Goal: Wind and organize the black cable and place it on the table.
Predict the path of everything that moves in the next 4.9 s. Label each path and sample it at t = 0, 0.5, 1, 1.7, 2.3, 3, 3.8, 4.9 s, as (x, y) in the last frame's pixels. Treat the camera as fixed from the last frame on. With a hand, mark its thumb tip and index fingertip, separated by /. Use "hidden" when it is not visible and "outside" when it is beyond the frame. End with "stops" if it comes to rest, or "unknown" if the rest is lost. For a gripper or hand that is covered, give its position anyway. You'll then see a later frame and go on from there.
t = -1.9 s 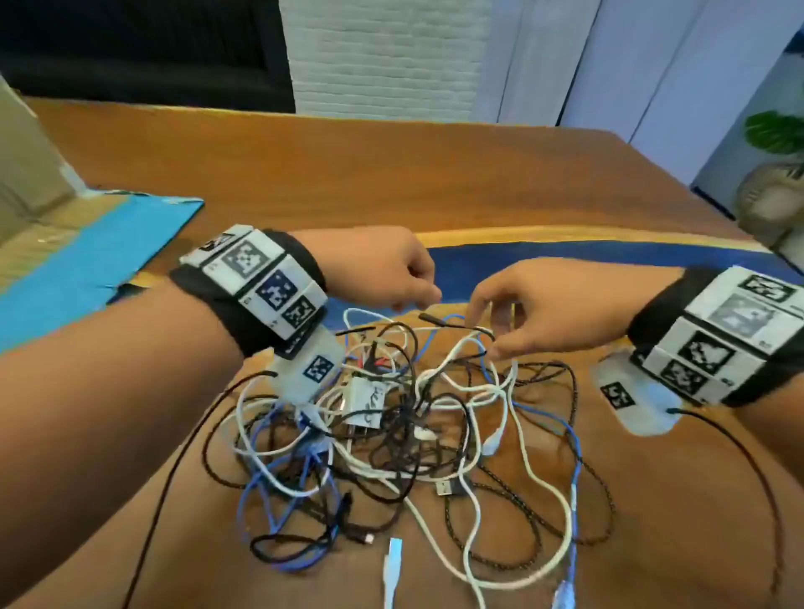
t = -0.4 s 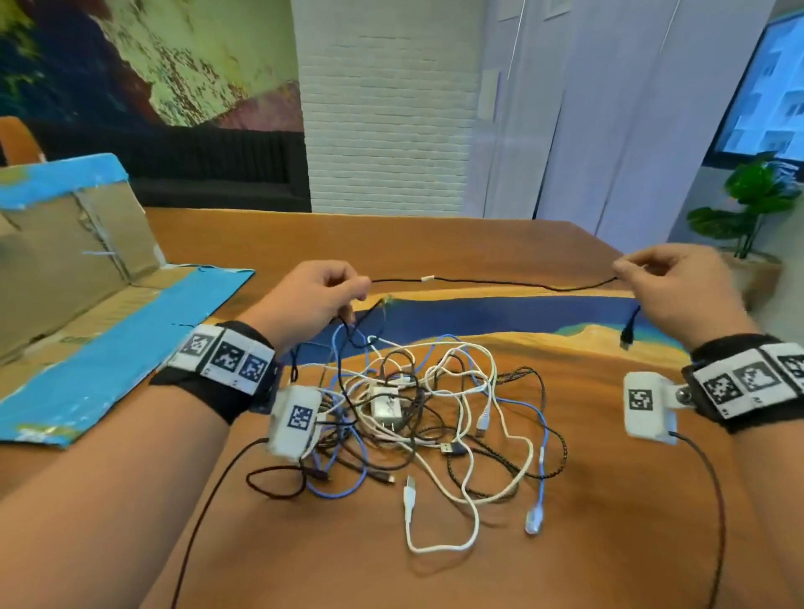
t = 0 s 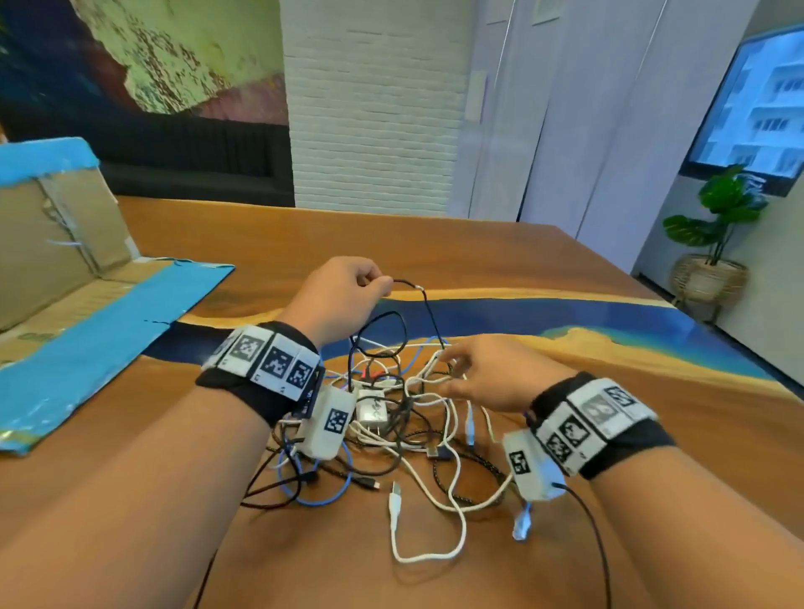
black USB cable: (404, 283) (396, 286) (435, 272) (413, 269) (430, 244) (414, 243) (411, 266) (417, 249)
left hand: (392, 272)/(387, 298) (379, 280)/(389, 300) (421, 279)/(420, 294) (395, 245)/(390, 274) (374, 255)/(373, 263) (390, 271)/(364, 298) (388, 239)/(390, 265) (349, 225)/(344, 260)
right hand: (436, 386)/(436, 364) (442, 395)/(434, 375) (432, 240)/(428, 263) (405, 274)/(384, 251) (515, 213)/(500, 250) (471, 226)/(460, 243) (439, 239)/(426, 243) (495, 249)/(484, 255)

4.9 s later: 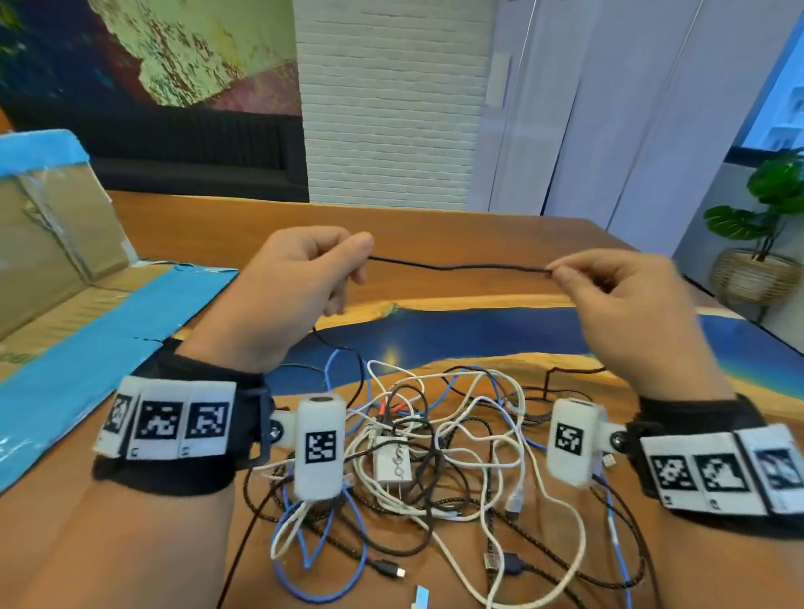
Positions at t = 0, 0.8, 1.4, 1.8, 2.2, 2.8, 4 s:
black USB cable: (455, 267) (501, 255) (453, 275) (439, 255) (408, 269) (445, 239) (378, 261)
left hand: (366, 238)/(360, 286) (395, 262)/(370, 311) (395, 306)/(426, 314) (419, 251)/(480, 272) (402, 233)/(433, 206) (425, 243)/(468, 217) (383, 221)/(400, 193)
right hand: (557, 266)/(543, 275) (653, 204)/(629, 201) (469, 306)/(477, 298) (499, 283)/(486, 283) (412, 346)/(393, 355) (486, 295)/(461, 280) (396, 365)/(392, 381)

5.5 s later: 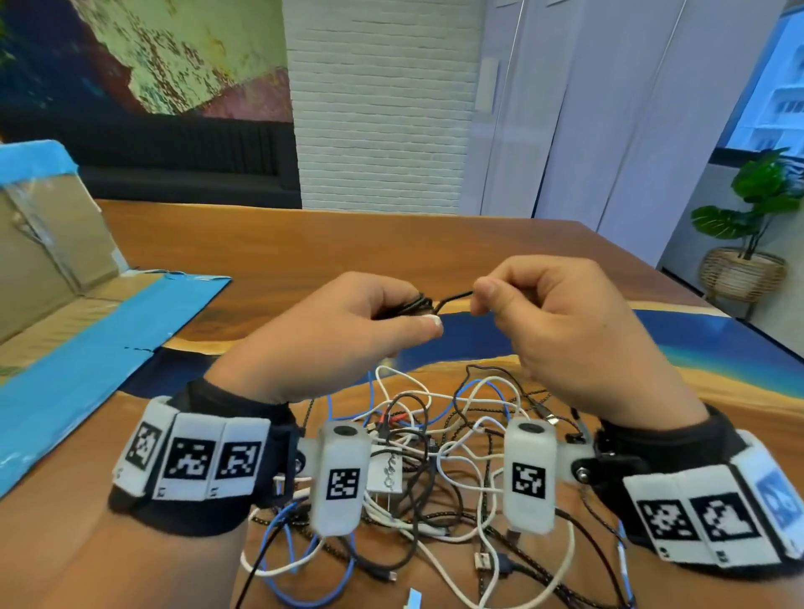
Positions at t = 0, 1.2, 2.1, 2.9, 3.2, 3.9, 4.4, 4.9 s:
black USB cable: (420, 306) (490, 356) (377, 278) (373, 261) (343, 256) (450, 323) (387, 274) (423, 317)
left hand: (446, 318)/(430, 343) (522, 391)/(504, 401) (431, 283)/(411, 319) (331, 193)/(336, 254) (322, 208)/(362, 197) (442, 308)/(439, 358) (373, 229)/(422, 219) (435, 279)/(446, 337)
right hand: (480, 280)/(478, 318) (458, 311)/(479, 330) (436, 302)/(428, 301) (503, 281)/(484, 281) (425, 344)/(415, 362) (495, 303)/(475, 296) (430, 320)/(394, 295) (487, 277)/(464, 270)

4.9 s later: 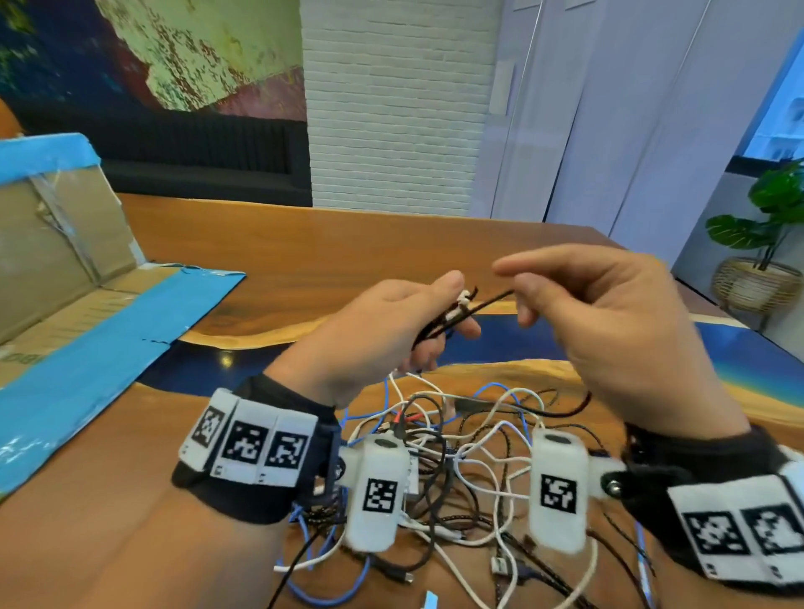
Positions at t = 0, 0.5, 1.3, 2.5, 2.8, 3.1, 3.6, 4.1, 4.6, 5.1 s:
black USB cable: (450, 318) (459, 320) (469, 312) (455, 300) (451, 298) (458, 317) (464, 333) (468, 337) (434, 316) (458, 305)
left hand: (463, 280)/(471, 339) (467, 263)/(439, 334) (466, 257)/(454, 309) (424, 231)/(430, 284) (426, 236)/(431, 280) (441, 252)/(442, 300) (455, 266)/(451, 313) (454, 262)/(455, 312) (414, 251)/(414, 305) (424, 224)/(430, 287)
right hand: (517, 279)/(495, 272) (474, 295)/(463, 298) (456, 312)/(448, 273) (478, 301)/(444, 286) (456, 319)/(448, 271) (459, 340)/(455, 275) (457, 346)/(466, 243) (444, 316)/(473, 243) (501, 282)/(482, 259) (479, 306)/(471, 308)

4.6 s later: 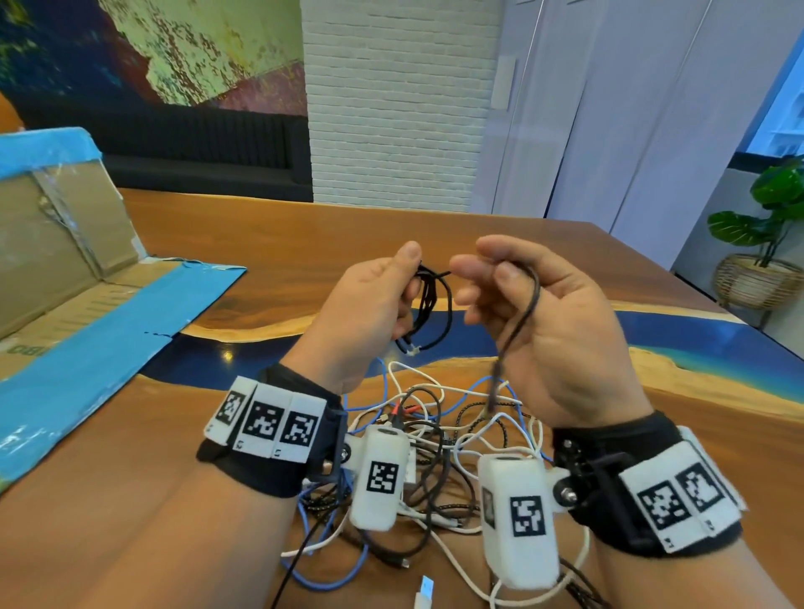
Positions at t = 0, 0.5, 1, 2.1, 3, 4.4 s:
black USB cable: (431, 308) (455, 297) (452, 290) (432, 278) (451, 250) (451, 269)
left hand: (412, 244)/(412, 297) (421, 217)/(426, 279) (430, 224)/(435, 285) (388, 209)/(400, 267) (402, 210)/(428, 255) (431, 259)/(432, 230)
right hand: (497, 275)/(478, 252) (475, 299)/(468, 300) (448, 302)/(429, 307) (478, 299)/(455, 289) (443, 308)/(428, 309) (468, 286)/(477, 256)

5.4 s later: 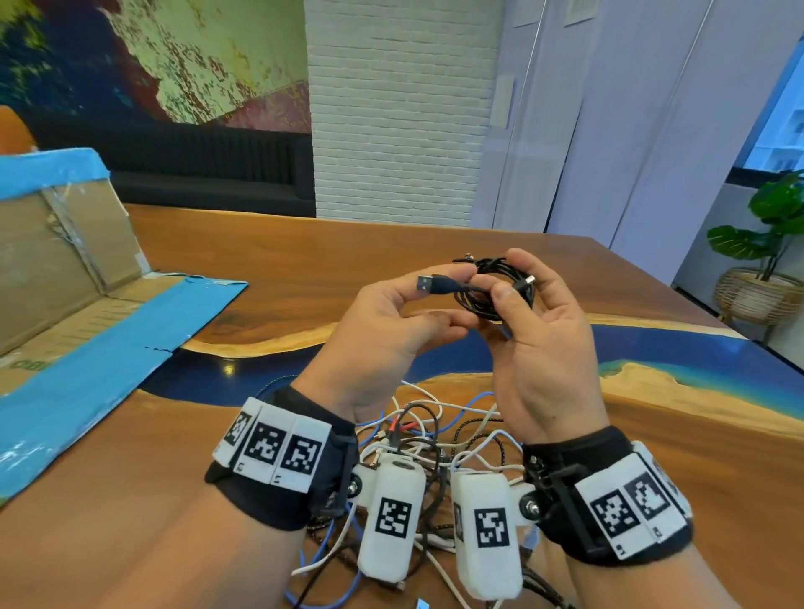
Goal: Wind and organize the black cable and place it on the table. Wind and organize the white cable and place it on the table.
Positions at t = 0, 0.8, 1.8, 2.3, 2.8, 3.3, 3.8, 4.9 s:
black USB cable: (492, 289) (517, 276) (478, 290) (445, 300) (460, 315) (741, 442) outside outside
white USB cable: (484, 446) (484, 446) (484, 446) (484, 446) (484, 446) (484, 446) (484, 446) (477, 301)
left hand: (453, 324)/(473, 277) (441, 259)/(470, 291) (436, 312)/(465, 294) (440, 298)/(420, 258) (431, 296)/(428, 269) (487, 330)/(478, 314) (440, 345)/(451, 325) (463, 321)/(474, 315)
right hand: (499, 285)/(510, 253) (522, 279)/(537, 240) (490, 286)/(496, 236) (467, 299)/(466, 280) (476, 315)/(477, 302) (733, 425)/(734, 412) outside (483, 301)/(471, 296)

